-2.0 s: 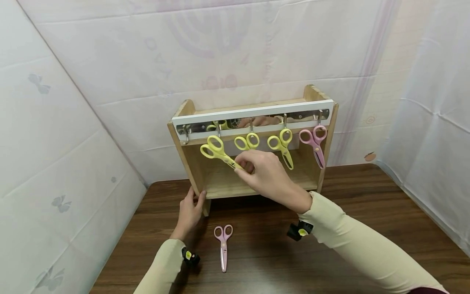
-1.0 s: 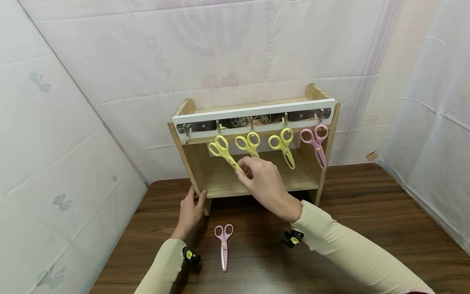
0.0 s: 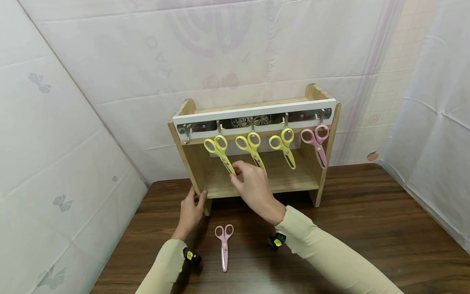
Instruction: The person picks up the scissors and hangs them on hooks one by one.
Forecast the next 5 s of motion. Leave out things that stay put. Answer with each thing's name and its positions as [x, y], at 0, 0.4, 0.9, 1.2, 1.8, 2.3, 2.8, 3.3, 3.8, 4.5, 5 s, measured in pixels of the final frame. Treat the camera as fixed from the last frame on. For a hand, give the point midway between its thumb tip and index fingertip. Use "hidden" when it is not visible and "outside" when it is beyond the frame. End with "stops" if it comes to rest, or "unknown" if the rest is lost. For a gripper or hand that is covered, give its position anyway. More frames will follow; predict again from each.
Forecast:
pink scissors: [224, 243] [224, 243] [224, 243] [224, 243] [224, 243] [224, 243] [223, 244] [223, 243] [223, 243] [229, 253] [248, 258]
right hand: [225, 172] [224, 171] [224, 172] [226, 173] [222, 208] [213, 239] [211, 249] [213, 254] [214, 256] [228, 266] [250, 255]

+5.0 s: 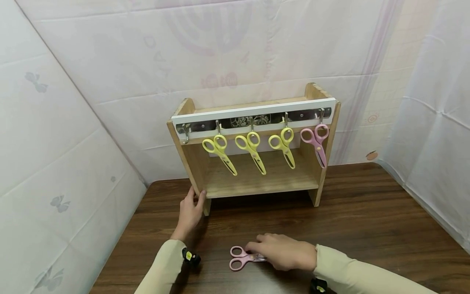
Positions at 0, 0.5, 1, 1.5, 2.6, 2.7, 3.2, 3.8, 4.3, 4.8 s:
pink scissors: [248, 258] [255, 255] [259, 254] [260, 254] [245, 232] [240, 227] [205, 187] [194, 157] [198, 159] [194, 160]
right hand: [249, 255] [259, 253] [269, 256] [270, 257] [257, 230] [251, 224] [218, 189] [202, 170] [204, 173] [200, 178]

